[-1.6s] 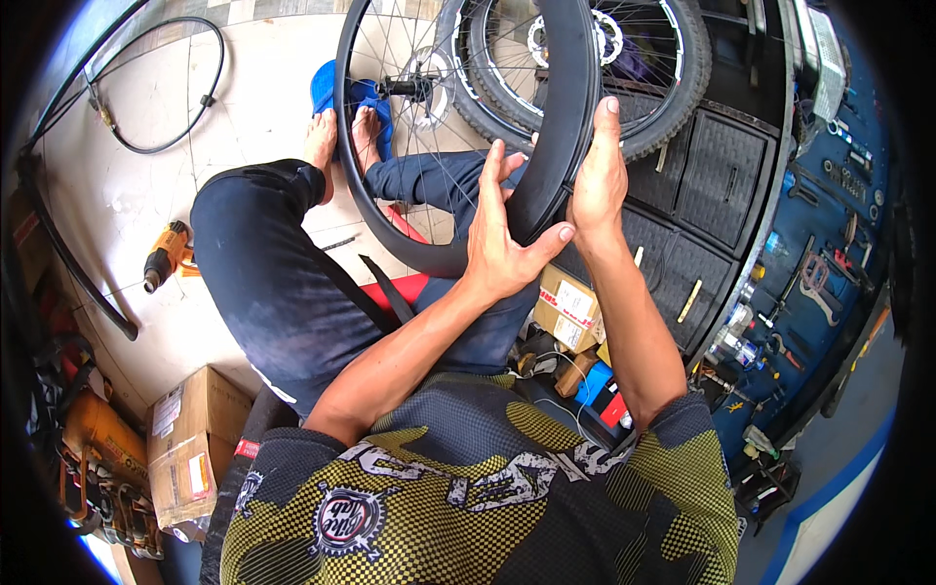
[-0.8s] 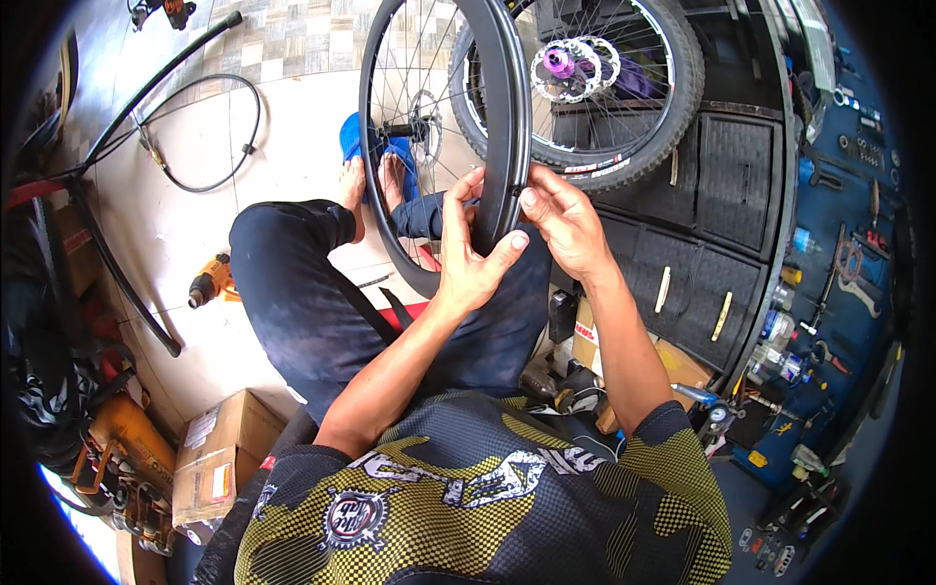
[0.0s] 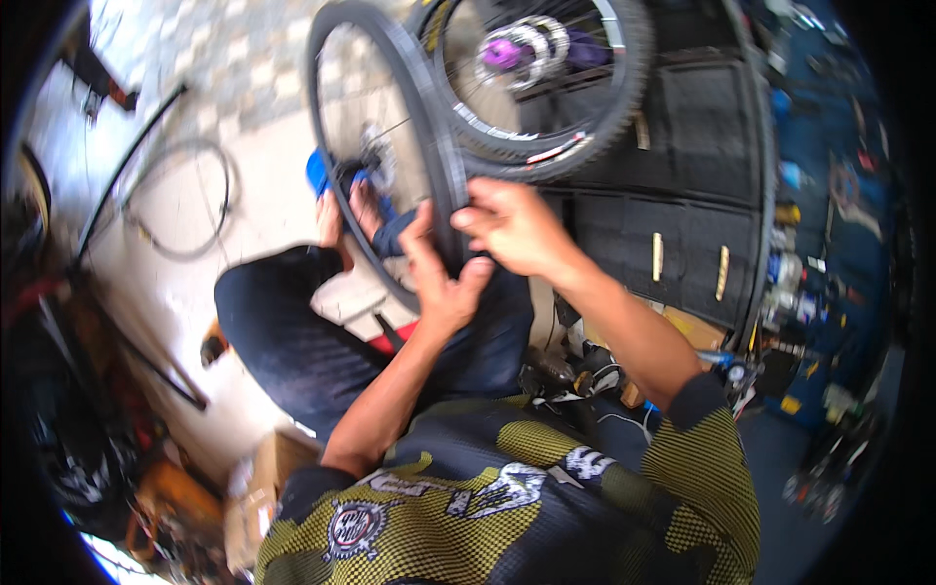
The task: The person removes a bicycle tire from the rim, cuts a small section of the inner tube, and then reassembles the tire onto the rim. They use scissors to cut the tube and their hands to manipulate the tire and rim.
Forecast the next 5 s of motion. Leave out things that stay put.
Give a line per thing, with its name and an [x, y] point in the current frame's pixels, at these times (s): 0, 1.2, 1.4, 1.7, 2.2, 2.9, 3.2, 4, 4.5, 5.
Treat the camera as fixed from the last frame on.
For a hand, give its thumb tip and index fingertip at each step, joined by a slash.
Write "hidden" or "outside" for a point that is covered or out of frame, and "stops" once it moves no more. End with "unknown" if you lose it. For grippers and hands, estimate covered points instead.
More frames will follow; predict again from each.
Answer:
black deep-rim bicycle wheel: [389, 154] [378, 163] [374, 168] [363, 169] [366, 157] [367, 158] [361, 157] [357, 123] [382, 140] [398, 148]
left hand: [488, 259]/[421, 205] [338, 186]/[335, 191] [335, 200]/[330, 198] [315, 196]/[309, 193] [319, 184]/[309, 173] [324, 181]/[313, 173] [317, 180]/[307, 174] [325, 51]/[306, 67] [350, 103]/[339, 134] [357, 112]/[358, 145]
right hand: [454, 217]/[450, 208] [758, 258]/[760, 253] [761, 258]/[765, 256] [779, 284]/[784, 280] [756, 284]/[757, 279] [770, 267]/[768, 265] [765, 266]/[763, 262] [767, 251]/[771, 243] [773, 321]/[775, 313] [763, 313]/[764, 304]

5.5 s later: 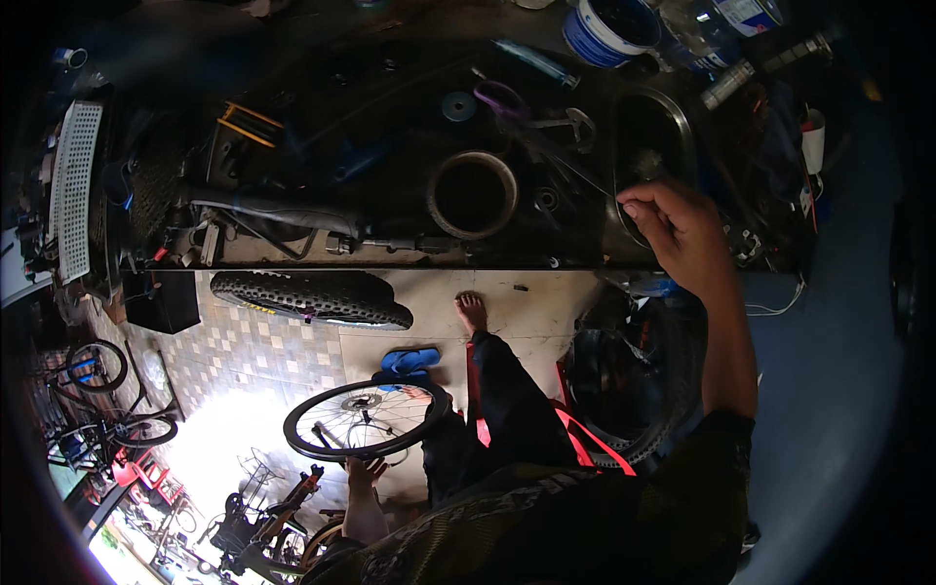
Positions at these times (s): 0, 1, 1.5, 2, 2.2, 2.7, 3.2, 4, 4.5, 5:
black deep-rim bicycle wheel: [366, 418] [365, 419] [362, 419] [353, 422] [354, 433] [359, 445] [375, 461] [376, 459] [379, 463] [379, 466]
left hand: [347, 449]/[367, 450] [346, 451]/[367, 448] [344, 448]/[357, 445] [348, 448]/[357, 444] [355, 452]/[358, 447] [348, 448]/[347, 438] [373, 476]/[377, 468] [402, 493]/[394, 471] stops
right hand: [634, 208]/[623, 192] [497, 201]/[495, 203] [501, 193]/[498, 191] [413, 320]/[424, 303] [399, 395]/[402, 390] [361, 448]/[363, 443] [369, 453]/[367, 448] [394, 467]/[394, 462] [397, 471]/[397, 467] [398, 475]/[397, 470]

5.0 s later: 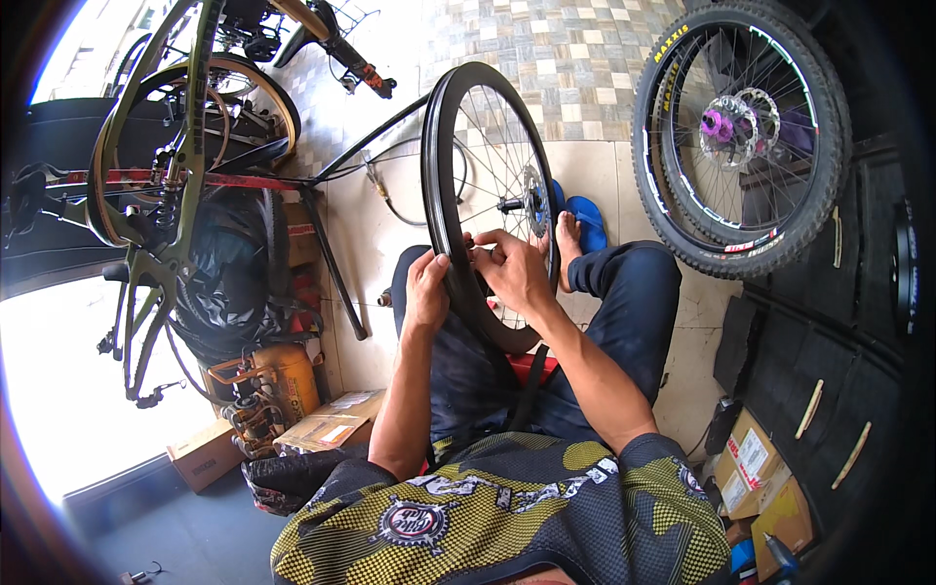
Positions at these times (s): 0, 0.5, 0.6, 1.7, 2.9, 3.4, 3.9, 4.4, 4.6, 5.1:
left hand: [442, 254]/[464, 239] [452, 257]/[470, 241] [452, 256]/[469, 243] [451, 251]/[461, 245] [457, 251]/[467, 244] [455, 249]/[472, 230] [448, 254]/[466, 251] [436, 256]/[469, 252] [442, 254]/[479, 258] [450, 252]/[482, 252]
right hand: [477, 248]/[480, 242] [483, 248]/[479, 244] [481, 253]/[475, 247] [495, 227]/[493, 220] [486, 231]/[475, 238] [490, 222]/[474, 244] [486, 220]/[468, 244] [468, 228]/[460, 246] [479, 221]/[467, 242] [487, 221]/[471, 239]

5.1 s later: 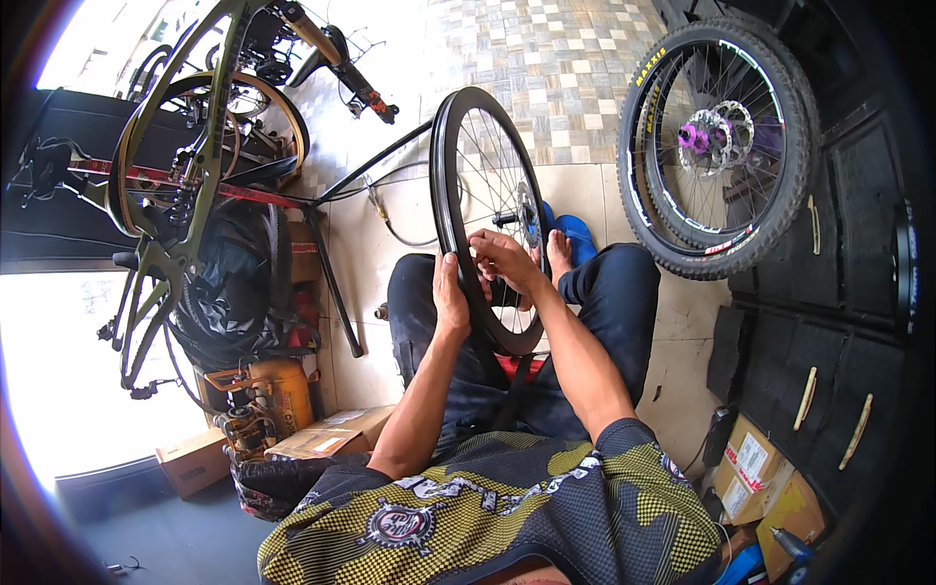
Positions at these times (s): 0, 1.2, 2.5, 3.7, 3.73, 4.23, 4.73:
black deep-rim bicycle wheel: [490, 219] [493, 225] [496, 228] [512, 221] [508, 224] [500, 220] [496, 218]
left hand: [444, 252]/[473, 255] [443, 252]/[481, 253] [457, 250]/[486, 254] [485, 247]/[495, 240] [480, 248]/[489, 236] [469, 239]/[490, 245] [463, 241]/[482, 246]
right hand: [477, 226]/[463, 245] [481, 231]/[473, 245] [487, 227]/[480, 245] [521, 226]/[509, 244] [520, 226]/[506, 244] [496, 221]/[490, 243] [497, 224]/[484, 241]

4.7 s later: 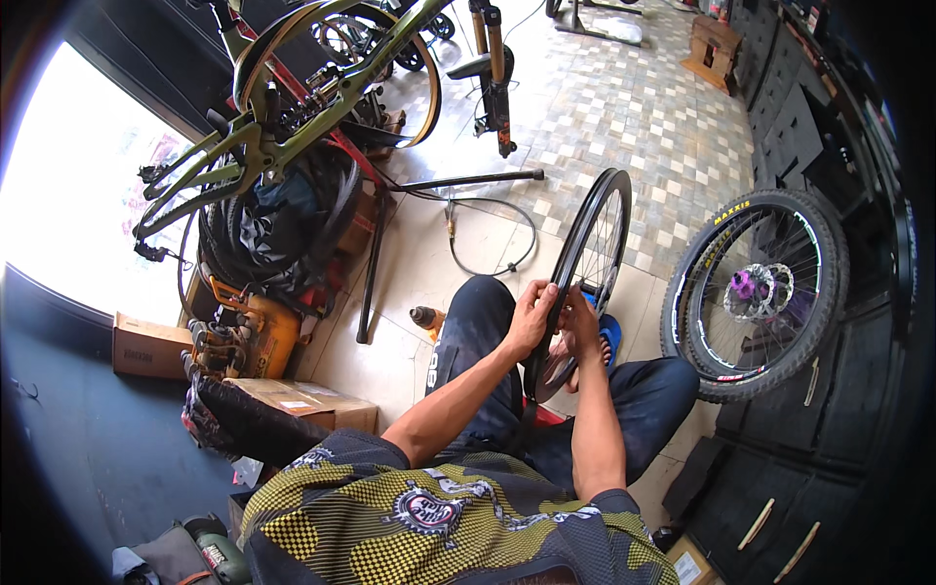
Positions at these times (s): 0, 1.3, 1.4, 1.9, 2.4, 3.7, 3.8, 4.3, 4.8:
left hand: [551, 283]/[560, 295] [550, 282]/[557, 296] [549, 281]/[553, 299] [545, 280]/[544, 278] [544, 280]/[546, 277] [523, 298]/[545, 286] [520, 298]/[540, 287] [524, 299]/[548, 287] [519, 299]/[562, 277]
right hand: [577, 283]/[557, 292] [569, 281]/[551, 287] [567, 280]/[550, 287] [564, 287]/[554, 280] [564, 278]/[548, 283] [534, 299]/[531, 293] [532, 302]/[528, 295] [534, 293]/[524, 300] [542, 292]/[534, 293]

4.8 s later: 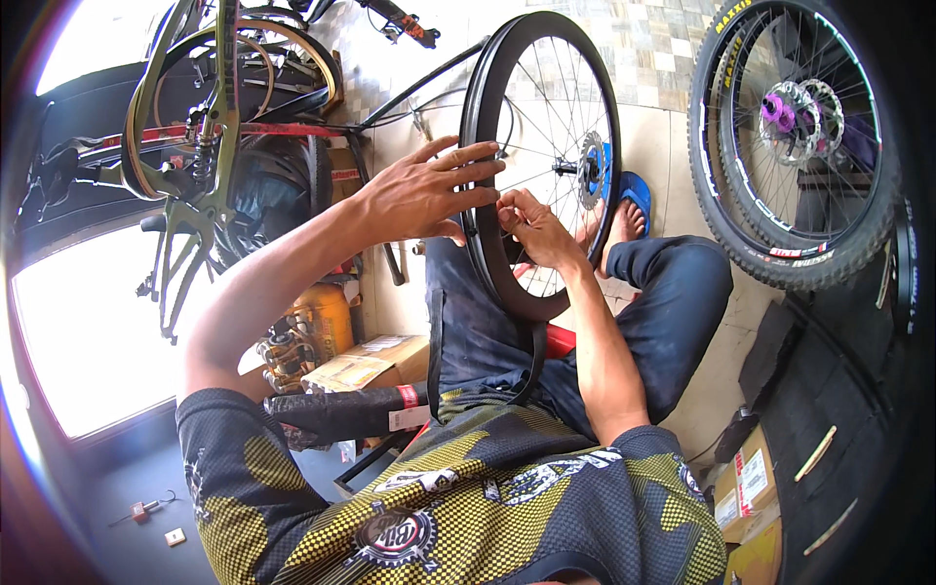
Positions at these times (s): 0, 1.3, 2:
black deep-rim bicycle wheel: [540, 165] [524, 177] [549, 187]
left hand: [457, 243]/[499, 195] [485, 256]/[490, 246] [488, 259]/[492, 245]
right hand: [493, 213]/[491, 211] [511, 233]/[505, 230] [519, 247]/[517, 244]

